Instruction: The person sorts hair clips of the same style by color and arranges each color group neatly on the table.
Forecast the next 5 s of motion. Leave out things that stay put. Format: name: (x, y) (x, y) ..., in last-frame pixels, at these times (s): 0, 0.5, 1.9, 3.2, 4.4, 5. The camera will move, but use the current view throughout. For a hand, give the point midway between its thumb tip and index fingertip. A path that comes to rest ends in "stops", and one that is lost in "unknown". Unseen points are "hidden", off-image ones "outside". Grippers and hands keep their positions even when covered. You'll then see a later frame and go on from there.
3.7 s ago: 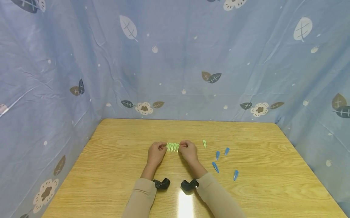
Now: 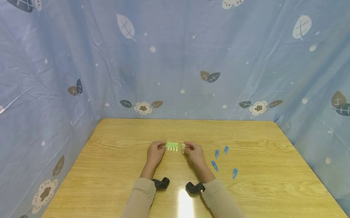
left hand: (166, 146) (166, 146) (166, 145) (209, 158) (220, 165) (216, 165)
right hand: (185, 147) (182, 146) (183, 145) (239, 167) (237, 173) (237, 173)

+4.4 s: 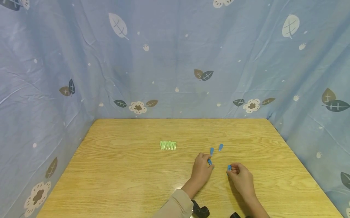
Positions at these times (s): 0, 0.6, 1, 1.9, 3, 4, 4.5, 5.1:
blue hair clip: (209, 162) (208, 162) (208, 162) (199, 157) (161, 152) stops
blue hair clip: (230, 168) (230, 168) (230, 168) (230, 169) (230, 168) (230, 169) (224, 167) (193, 158)
left hand: (214, 163) (211, 163) (210, 162) (200, 158) (161, 153) (162, 155) stops
right hand: (231, 170) (232, 170) (232, 170) (232, 170) (232, 170) (232, 170) (226, 168) (194, 159)

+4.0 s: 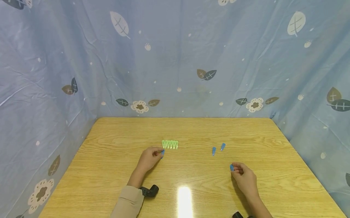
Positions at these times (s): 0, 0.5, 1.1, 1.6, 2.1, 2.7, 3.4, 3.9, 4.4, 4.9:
blue hair clip: (232, 168) (226, 167) (194, 158) (173, 155) (167, 152) stops
right hand: (234, 169) (228, 168) (196, 158) (174, 154) (167, 153) (167, 153) (167, 153) (181, 150) (204, 149) (226, 148)

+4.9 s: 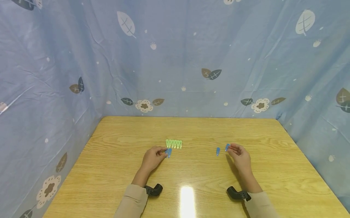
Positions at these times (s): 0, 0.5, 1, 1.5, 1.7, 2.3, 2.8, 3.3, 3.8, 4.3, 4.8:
blue hair clip: (227, 147) (227, 147) (228, 146) (230, 145) (229, 144) (224, 145) (206, 148) (188, 152) (176, 154) (173, 152) (173, 151)
right hand: (231, 148) (232, 148) (232, 147) (232, 146) (231, 144) (226, 144) (208, 147) (190, 152) (178, 153) (175, 153) (174, 153)

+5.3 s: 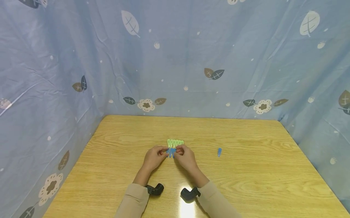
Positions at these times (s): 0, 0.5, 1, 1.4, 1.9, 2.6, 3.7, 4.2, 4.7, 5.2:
blue hair clip: (219, 152) (219, 152) (219, 152) (219, 152) (219, 152) (219, 150) (215, 150) (199, 152) (184, 154) (179, 152)
right hand: (176, 152) (181, 152) (198, 151) (217, 151) (224, 150) (221, 150) (217, 150) (200, 152) (185, 154) (179, 153)

